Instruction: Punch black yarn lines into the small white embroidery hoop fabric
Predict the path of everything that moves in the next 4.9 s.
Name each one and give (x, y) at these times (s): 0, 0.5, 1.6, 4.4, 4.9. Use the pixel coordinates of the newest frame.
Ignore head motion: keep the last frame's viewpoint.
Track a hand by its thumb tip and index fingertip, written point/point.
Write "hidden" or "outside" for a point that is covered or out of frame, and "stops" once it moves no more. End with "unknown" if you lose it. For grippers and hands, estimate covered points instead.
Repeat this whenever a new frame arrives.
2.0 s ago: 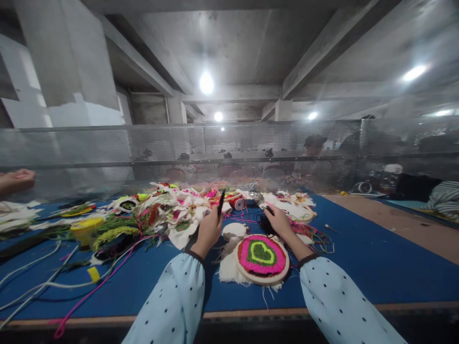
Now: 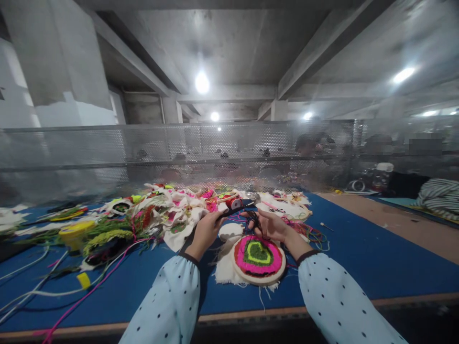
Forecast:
black punch needle pen: (235, 210) (235, 217) (233, 213) (203, 208) (197, 202)
black yarn bundle: (253, 221) (253, 226) (248, 229) hidden (290, 221)
left hand: (225, 218)/(226, 215) (228, 223)/(229, 220) (224, 220)/(225, 217) (197, 212)/(201, 207) (203, 209)/(205, 208)
right hand: (257, 209)/(246, 217) (254, 211)/(256, 218) (246, 216)/(238, 225) unknown

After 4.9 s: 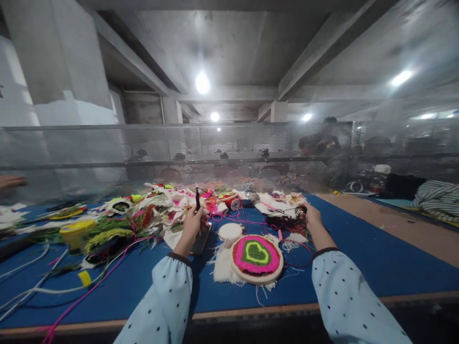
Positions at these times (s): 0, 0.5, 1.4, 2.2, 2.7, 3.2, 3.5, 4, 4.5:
black punch needle pen: (198, 202) (195, 205) (190, 212) (208, 206) (223, 218) (208, 213) (204, 216) (198, 216) (220, 227)
black yarn bundle: (290, 222) (283, 221) (282, 222) (278, 222) (277, 223) (283, 224) stops
right hand: (303, 203)/(300, 205) (296, 206)/(297, 206) (320, 213)/(320, 210) (270, 213)/(271, 197) (233, 236)/(228, 231) (247, 221)/(251, 231) (249, 224)/(253, 234) (248, 227)/(252, 236) (249, 228)/(254, 237)

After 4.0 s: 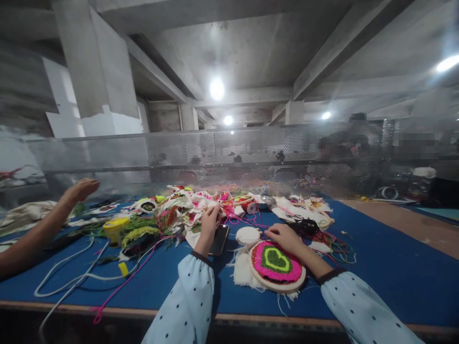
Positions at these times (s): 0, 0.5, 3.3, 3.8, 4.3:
black punch needle pen: (217, 218) (238, 230) hidden (236, 234) (235, 229)
red and yellow scissors: (106, 210) (106, 210) (163, 163) (293, 169) (366, 211)
left hand: (220, 205)/(221, 215) (245, 227)/(242, 234) unknown
right hand: (266, 231)/(270, 241) (267, 232)/(272, 242) (171, 143)/(174, 142) (293, 151)/(289, 145) (363, 197)/(356, 194)

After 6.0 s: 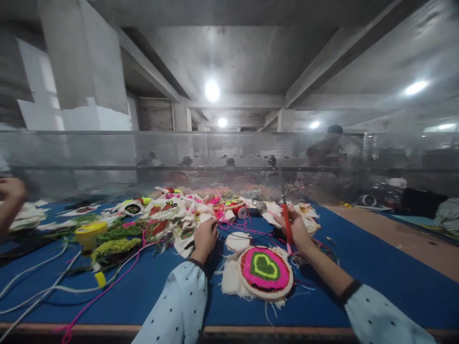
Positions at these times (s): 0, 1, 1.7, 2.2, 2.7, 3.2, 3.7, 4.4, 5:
black punch needle pen: (201, 238) (208, 234) (211, 235) (208, 228) (158, 261) stops
red and yellow scissors: (285, 212) (263, 239) (271, 221) (271, 227) (267, 230) (266, 216) (251, 217) (210, 203) (187, 219)
black yarn bundle: (280, 233) (280, 233) (280, 233) (280, 233) (280, 233) (280, 233) (280, 233) (298, 233) (294, 236)
left hand: (217, 225)/(219, 223) (223, 223)/(224, 224) (221, 223)/(222, 224) (219, 228)/(223, 225) (209, 225)/(206, 226) (259, 236)/(267, 229) (255, 232)/(260, 228) (214, 213)/(210, 202) unknown
right hand: (276, 216)/(279, 211) (263, 242)/(265, 231) (270, 227)/(277, 225) (267, 232)/(276, 230) (267, 234)/(274, 232) (261, 229)/(259, 215) (254, 239)/(253, 219) (270, 226)/(265, 228) (266, 238)/(261, 238)

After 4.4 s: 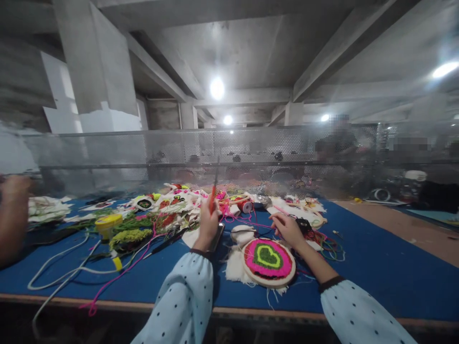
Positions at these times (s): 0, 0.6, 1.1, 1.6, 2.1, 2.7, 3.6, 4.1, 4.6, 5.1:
red and yellow scissors: (213, 196) (192, 212) (176, 224) (182, 225) stops
black yarn bundle: (301, 226) (297, 228) (294, 227) (295, 225) (292, 225) (289, 225) (301, 225) stops
right hand: (272, 219)/(268, 221) (269, 231)/(264, 230) (262, 230)/(257, 224) (304, 201)/(305, 199) (288, 205)/(286, 207) (286, 209)/(285, 209) (269, 216)/(265, 217) (265, 218)/(263, 221) (264, 221)/(262, 223) (263, 224)/(262, 228)

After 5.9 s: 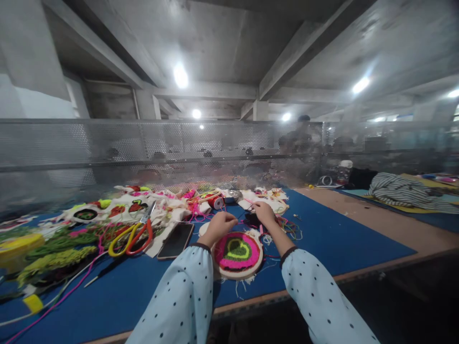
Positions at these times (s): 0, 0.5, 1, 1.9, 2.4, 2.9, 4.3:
black yarn bundle: (253, 219) (253, 217) (265, 217) stops
left hand: (236, 220)/(236, 227) (230, 212)/(233, 214) (229, 214)/(231, 216) (228, 214)/(228, 216) (222, 214)/(225, 216) (227, 220)/(230, 222) (229, 220)/(233, 216)
right hand: (254, 204)/(251, 208) (247, 205)/(242, 204) (233, 212)/(232, 214) (234, 211)/(232, 214) (230, 221)/(228, 221) (233, 217)/(236, 221) (234, 218)/(232, 220)

